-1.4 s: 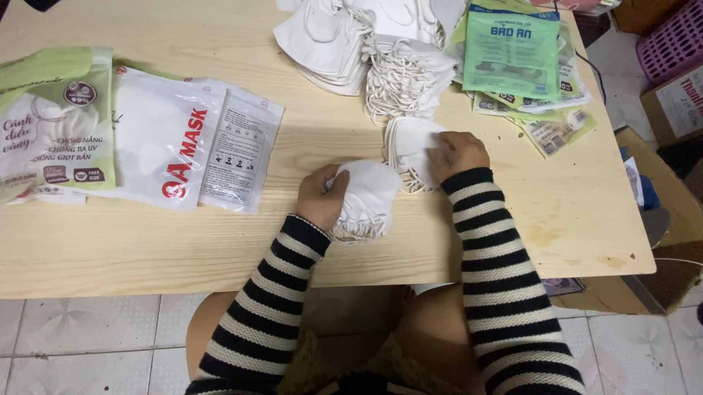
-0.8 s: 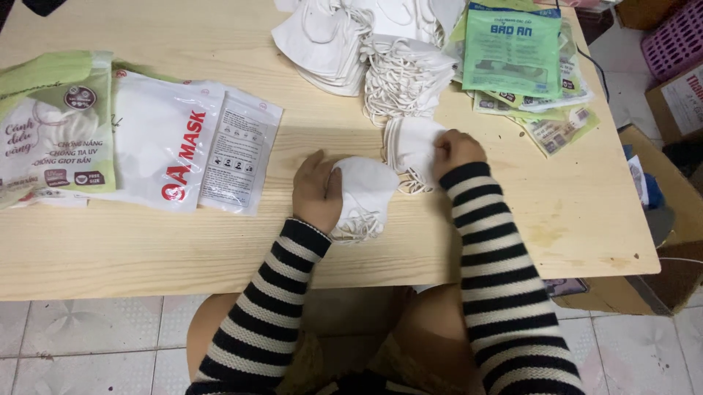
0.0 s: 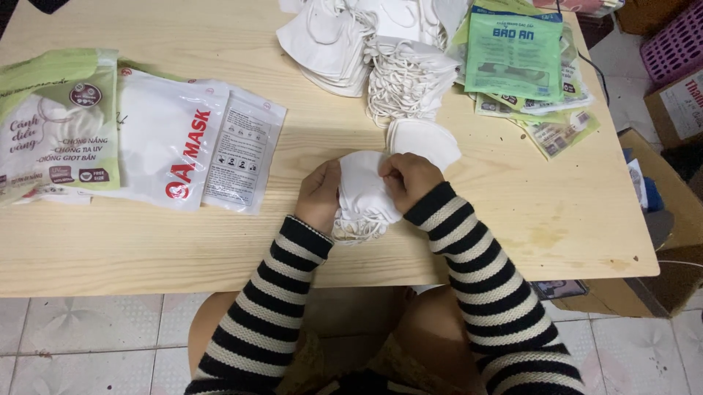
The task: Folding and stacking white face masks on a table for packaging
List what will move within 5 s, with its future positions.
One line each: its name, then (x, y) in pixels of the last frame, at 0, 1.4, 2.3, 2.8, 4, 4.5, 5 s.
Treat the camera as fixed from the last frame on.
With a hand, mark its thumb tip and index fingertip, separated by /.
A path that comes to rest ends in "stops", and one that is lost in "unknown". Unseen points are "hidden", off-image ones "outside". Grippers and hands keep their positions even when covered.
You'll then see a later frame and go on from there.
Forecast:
white face mask: (424, 140) (401, 166) (370, 190) hidden hidden hidden hidden
white face mask: hidden hidden (415, 144) (429, 142) (372, 186) hidden hidden
white face mask: hidden hidden hidden hidden (414, 142) (420, 145) (397, 173)
left hand: (333, 161)/(350, 160) (340, 168)/(345, 168) stops
right hand: (385, 177)/(383, 173) (414, 163)/(413, 157) (424, 158)/(424, 146) (443, 147)/(442, 139) (421, 158)/(422, 147) (439, 147)/(438, 143) (413, 171)/(415, 163)

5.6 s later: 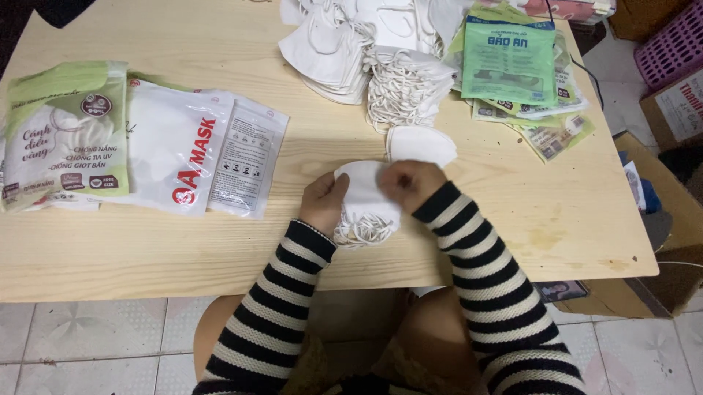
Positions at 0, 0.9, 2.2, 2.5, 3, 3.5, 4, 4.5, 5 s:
thick stack of white face masks: (367, 203) (370, 203) (374, 203) (373, 203) (371, 203) (372, 202) (385, 198) (423, 200) (406, 207)
white face mask: (422, 146) (436, 137) (373, 188) hidden hidden hidden hidden hidden hidden
white face mask: hidden hidden (412, 147) (425, 153) (408, 164) (369, 188) hidden hidden hidden
white face mask: hidden hidden hidden hidden hidden (419, 144) (409, 148) (409, 163) (373, 186)
left hand: (348, 174)/(354, 175) (345, 175)/(350, 174) (346, 176)/(348, 174) (348, 175)/(350, 175) (345, 177)/(348, 177) (349, 173)/(348, 169) (351, 186)/(361, 172) (343, 153)/(363, 170) (342, 175)/(335, 160)
right hand: (380, 187)/(379, 181) (452, 148)/(454, 142) (421, 162)/(420, 159) (450, 151)/(449, 147) (431, 164)/(434, 157) (390, 181)/(391, 173) (420, 160)/(420, 154) (429, 152)/(431, 156) (386, 160)/(388, 153)

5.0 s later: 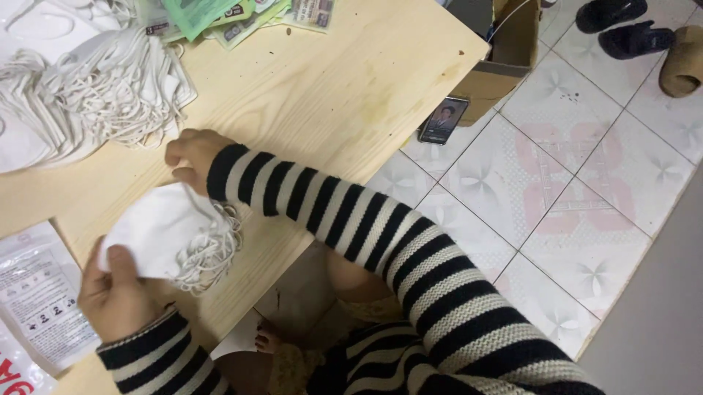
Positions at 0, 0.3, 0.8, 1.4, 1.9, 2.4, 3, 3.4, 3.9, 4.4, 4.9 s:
thick stack of white face masks: (176, 238) (188, 242) (182, 135) (160, 145) (129, 165) stops
small bunch of white face masks: hidden (76, 266) (134, 247) (170, 239) (169, 241) (146, 246) (182, 239) (180, 235) (179, 237) stops
white face mask: hidden hidden hidden hidden (180, 133) (164, 142) (189, 224) (184, 227) (182, 228) hidden hidden
left hand: (117, 248)/(104, 236) (29, 294)/(21, 276) (90, 262)/(92, 254) (119, 252)/(122, 238) (127, 244)/(130, 233) (105, 251)/(106, 236) (121, 243)/(131, 227) (115, 246)/(128, 227) (127, 240)/(132, 223) stops
right hand: (177, 173)/(172, 165) (192, 244)/(158, 180) (200, 134)/(182, 96) (204, 134)/(162, 91) (201, 127)/(173, 98) (168, 129)/(158, 116) (169, 198)/(156, 186) (170, 201)/(159, 192) (202, 137)/(178, 87) (196, 121)/(185, 106) (209, 135)/(184, 95)

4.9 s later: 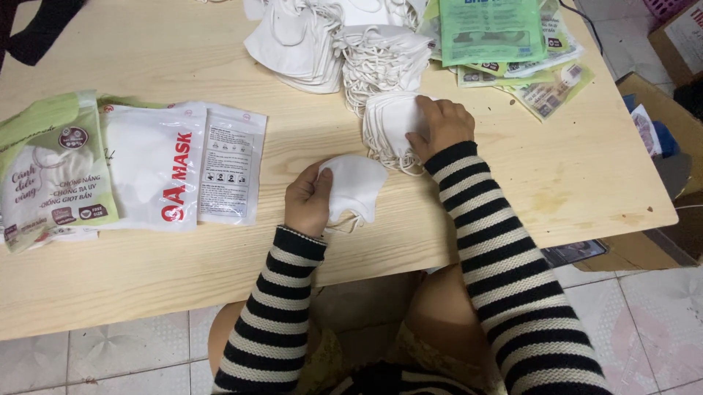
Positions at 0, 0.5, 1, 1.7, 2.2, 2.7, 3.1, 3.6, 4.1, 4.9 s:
white face mask: hidden (397, 123) (400, 122) (346, 181) (352, 182) hidden hidden hidden hidden hidden
white face mask: hidden hidden hidden hidden (411, 112) (405, 134) (373, 174) (360, 189) (363, 187) hidden
white face mask: hidden hidden hidden hidden hidden hidden hidden hidden (400, 121) (415, 132)
right hand: (411, 136)/(420, 99) (410, 133)/(412, 114) (409, 133)/(412, 130) (357, 180)/(362, 179) (377, 152)/(377, 145) (415, 128)/(419, 121) (390, 147)/(387, 138) (362, 165)/(361, 162) (406, 129)/(423, 87) (428, 112)/(435, 105)

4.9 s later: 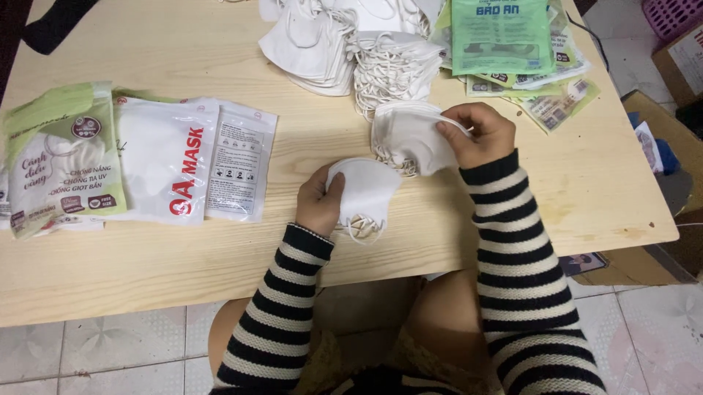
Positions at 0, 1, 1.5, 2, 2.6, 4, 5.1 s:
white face mask: (425, 138) (371, 190) hidden hidden hidden hidden hidden
white face mask: hidden hidden (407, 129) (418, 120) (367, 187) hidden hidden
left hand: (341, 171)/(344, 160) (347, 171)/(347, 158) (345, 170)/(347, 157) (343, 170)/(344, 157) (349, 169)/(347, 158) (341, 159)/(343, 157) (320, 164)/(338, 165)
right hand: (438, 120)/(445, 113) (407, 127)/(414, 112) (416, 137)/(429, 109) (437, 115)/(443, 110) (374, 174)/(379, 171) (386, 164)/(390, 160) (388, 152)/(373, 156)

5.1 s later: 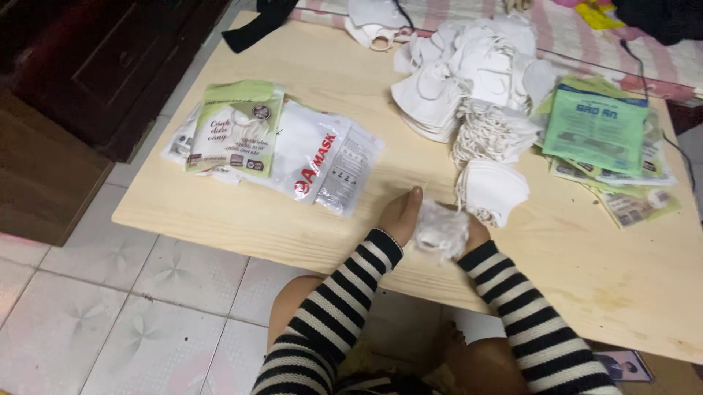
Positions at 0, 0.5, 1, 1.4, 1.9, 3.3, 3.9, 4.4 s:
small bunch of white face masks: (440, 230) (448, 227) (446, 234) (434, 229) (430, 244) (416, 239) stops
left hand: (419, 186)/(425, 192) (430, 195)/(431, 193) (407, 185)/(406, 188) (437, 204)/(436, 200) (430, 222)/(429, 199) (407, 198)/(416, 205) (421, 196)/(434, 206) (410, 197)/(426, 204)
right hand: (470, 196)/(453, 195) (430, 234)/(443, 222) (464, 223)/(455, 223) (439, 229)/(442, 205) (439, 236)/(443, 212) (437, 230)/(430, 216) (433, 229)/(431, 210) (434, 234)/(435, 210)

